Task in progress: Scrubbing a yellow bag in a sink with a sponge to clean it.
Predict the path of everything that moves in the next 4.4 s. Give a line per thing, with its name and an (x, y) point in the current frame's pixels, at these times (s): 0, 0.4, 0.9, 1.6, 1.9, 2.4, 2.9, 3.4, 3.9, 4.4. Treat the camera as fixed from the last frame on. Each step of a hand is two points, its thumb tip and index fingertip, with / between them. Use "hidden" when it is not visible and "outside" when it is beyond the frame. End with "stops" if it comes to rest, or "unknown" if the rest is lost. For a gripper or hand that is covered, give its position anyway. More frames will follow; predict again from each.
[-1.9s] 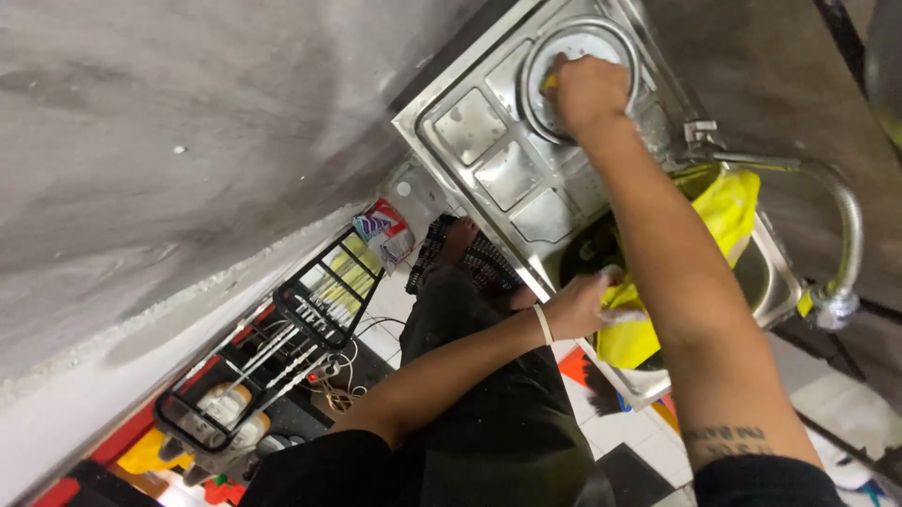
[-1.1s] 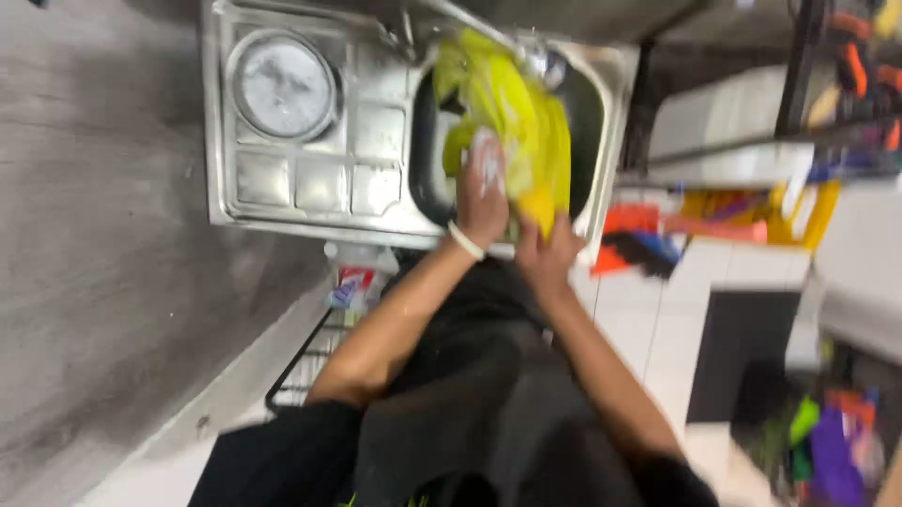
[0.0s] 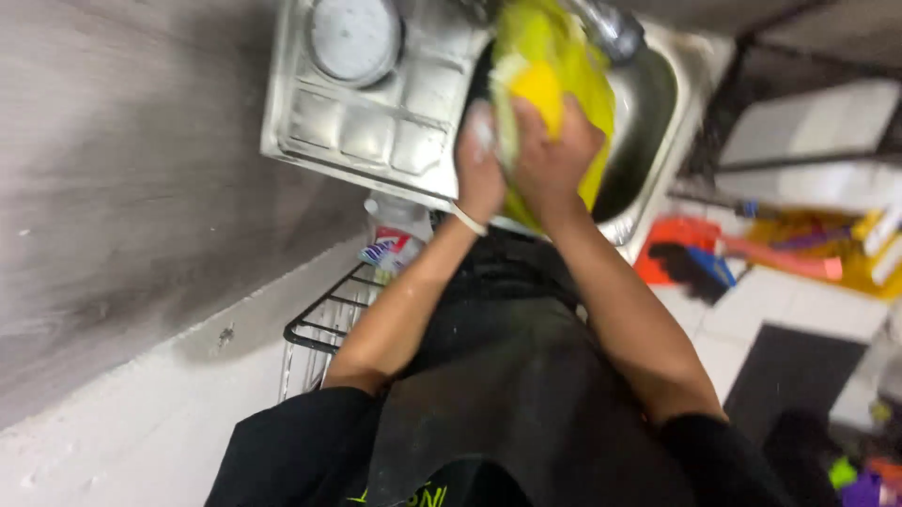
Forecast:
yellow fabric bag: (557, 77) (546, 99) (536, 111) (554, 116) (550, 112) (553, 107) (546, 111) (525, 109) (525, 97) (521, 97)
yellow scrub brush: (534, 96) (533, 181) (562, 185) (558, 202) (530, 209) (544, 114) (549, 165) (539, 161) (538, 124) (517, 200)
left hand: (504, 122)/(500, 96) (463, 115)/(461, 91) (507, 140)/(483, 108) (506, 132)/(512, 121) (477, 107)/(476, 92) (494, 136)/(504, 140) (470, 92)/(479, 98) (456, 121)/(412, 111) (507, 175)/(496, 161) (490, 161)/(464, 134)
right hand: (523, 130)/(547, 136) (522, 194)/(543, 202) (561, 182)/(564, 202) (542, 202)/(564, 213) (523, 221)/(541, 219) (524, 124)/(549, 141) (537, 159)/(546, 162) (554, 146)/(548, 171) (526, 119)/(540, 137) (499, 198)/(515, 211)

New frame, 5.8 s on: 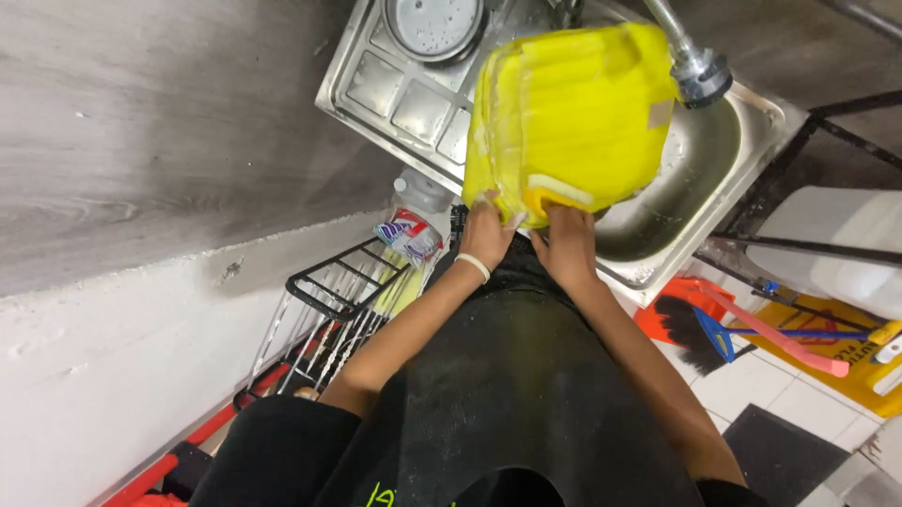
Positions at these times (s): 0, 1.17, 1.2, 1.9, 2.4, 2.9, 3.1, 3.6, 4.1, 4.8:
yellow fabric bag: (571, 120) (571, 108) (568, 113) (543, 115) (554, 130) (545, 128) (551, 120) (545, 127) (504, 120) (490, 115)
yellow scrub brush: (557, 196) (579, 184) (577, 187) (577, 182) (577, 249) (538, 234) (548, 202) (461, 215) (472, 102) (464, 80)
left hand: (515, 217)/(497, 195) (526, 204)/(521, 213) (527, 204)/(520, 218) (530, 219)/(523, 215) (514, 220)/(517, 222) (515, 222)/(527, 212) (511, 217)/(522, 186) (454, 195)/(462, 190) (432, 172)/(438, 179) (424, 169)/(426, 162)
right hand: (534, 230)/(545, 209) (544, 214)/(565, 218) (543, 215)/(565, 217) (537, 203)/(555, 211) (547, 268)/(571, 268) (500, 273)/(521, 252) (531, 250)/(555, 231) (451, 258)/(477, 242) (458, 113)/(477, 105) (460, 93)/(473, 75)

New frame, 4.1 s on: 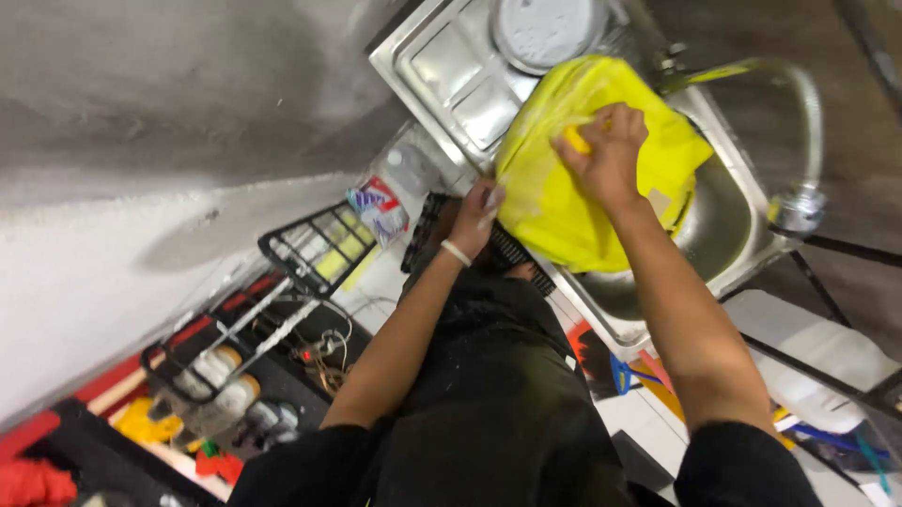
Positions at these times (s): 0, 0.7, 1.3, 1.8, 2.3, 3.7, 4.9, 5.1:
yellow fabric bag: (595, 166) (581, 153) (590, 148) (591, 157) (614, 159) (693, 203) (612, 153) (604, 133)
yellow scrub brush: (576, 138) (571, 109) (545, 127) (560, 133) (602, 247) (723, 275) (597, 214) (577, 205)
left hand: (499, 187)/(499, 195) (489, 180)/(488, 171) (484, 169)/(486, 160) (485, 174)/(487, 164) (521, 212)/(519, 188) (591, 219)/(560, 216) (528, 184)/(528, 188) (532, 183)/(530, 183)
right hand: (558, 144)/(578, 143) (562, 121)/(582, 109) (534, 133)/(552, 134) (549, 141)/(568, 118) (593, 245)/(610, 242) (751, 261)/(727, 251) unknown

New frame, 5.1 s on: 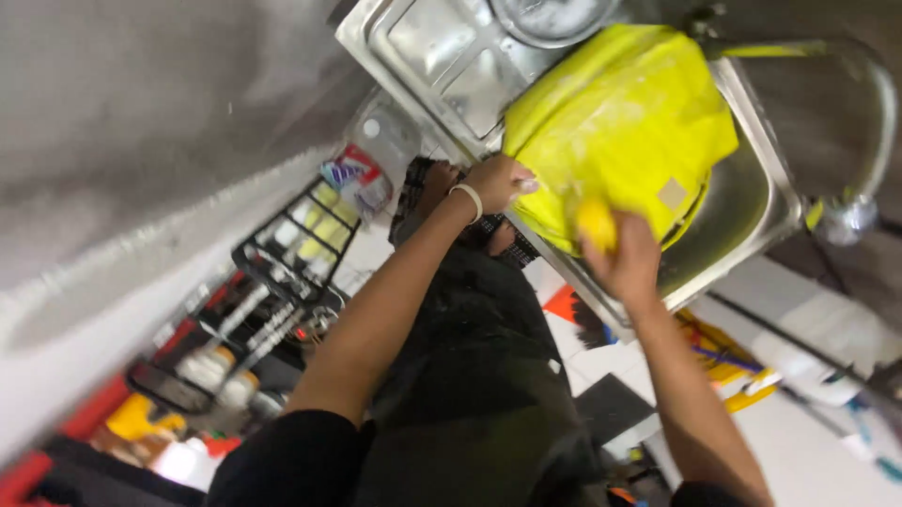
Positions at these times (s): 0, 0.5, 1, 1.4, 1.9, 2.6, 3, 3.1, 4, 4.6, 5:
yellow fabric bag: (620, 130) (626, 157) (627, 147) (612, 182) (657, 191) (735, 236) (760, 237) (748, 247) (702, 200) (684, 221) (674, 223)
yellow scrub brush: (593, 224) (562, 227) (609, 255) (572, 253) (671, 309) (859, 353) (789, 361) (762, 368) (814, 320) (719, 278) (652, 343)
left hand: (537, 188)/(534, 184) (544, 191)/(537, 181) (550, 172)/(550, 166) (523, 243)/(492, 224) (597, 271)/(597, 259) (734, 315)/(746, 278) (726, 306)/(752, 278) (717, 305)/(746, 284) (650, 279)/(675, 259) (638, 272)/(627, 222) (625, 279)/(634, 245)
right hand: (581, 227)/(606, 206) (553, 233)/(571, 211) (595, 256)/(616, 237) (563, 250)/(576, 238) (657, 309)/(680, 295) (819, 364)/(889, 358) (773, 350)/(831, 355) (759, 357)/(803, 355) (814, 328)/(833, 317) (734, 270)/(740, 261) (638, 346)/(674, 334)

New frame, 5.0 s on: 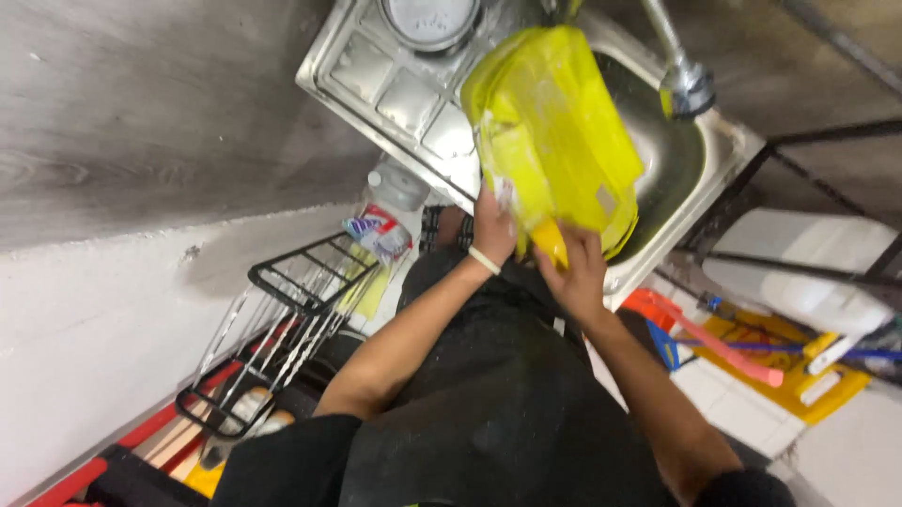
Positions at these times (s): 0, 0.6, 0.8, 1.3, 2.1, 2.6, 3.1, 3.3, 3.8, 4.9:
yellow fabric bag: (550, 138) (530, 132) (535, 135) (531, 144) (559, 141) (558, 148) (564, 142) (555, 131) (553, 131) (554, 116)
yellow scrub brush: (547, 239) (554, 173) (558, 212) (531, 156) (559, 249) (578, 204) (577, 218) (569, 238) (574, 189) (548, 178)
left hand: (514, 191)/(509, 158) (465, 140)/(488, 130) (527, 202)/(511, 171) (493, 184)/(491, 171) (537, 177)/(532, 155) (551, 214)/(551, 190) (551, 187)/(539, 161) (545, 151)/(524, 135) (526, 147)/(532, 140) (521, 122)/(544, 126)
right hand: (540, 249)/(559, 223) (546, 170)/(560, 166) (561, 198)/(564, 199) (522, 171)/(543, 167) (543, 254)/(563, 237) (571, 203)/(585, 195) (557, 230)/(587, 210) (552, 231)/(583, 213) (551, 207)/(577, 196) (537, 189)/(557, 178)

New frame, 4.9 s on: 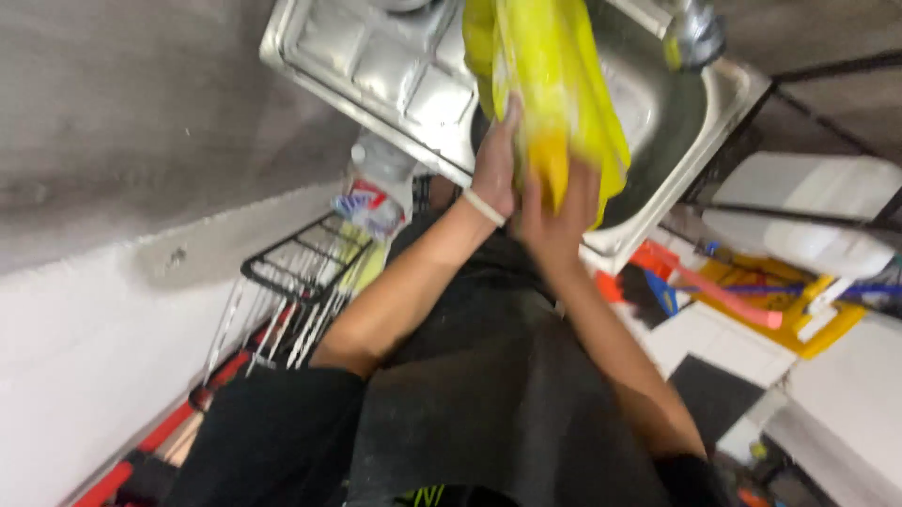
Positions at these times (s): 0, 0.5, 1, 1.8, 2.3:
yellow fabric bag: (547, 85) (540, 77) (516, 85) (522, 136) (512, 130)
yellow scrub brush: (547, 158) (559, 165) (532, 176) (549, 199) (551, 71)
left hand: (513, 97)/(537, 98) (520, 111)/(513, 101) (472, 94)/(484, 93) (465, 198)/(457, 190) (474, 123)/(396, 103)
right hand: (536, 171)/(556, 157) (534, 179)/(570, 163) (519, 173)/(547, 157) (534, 204)/(557, 185) (534, 75)/(566, 50)

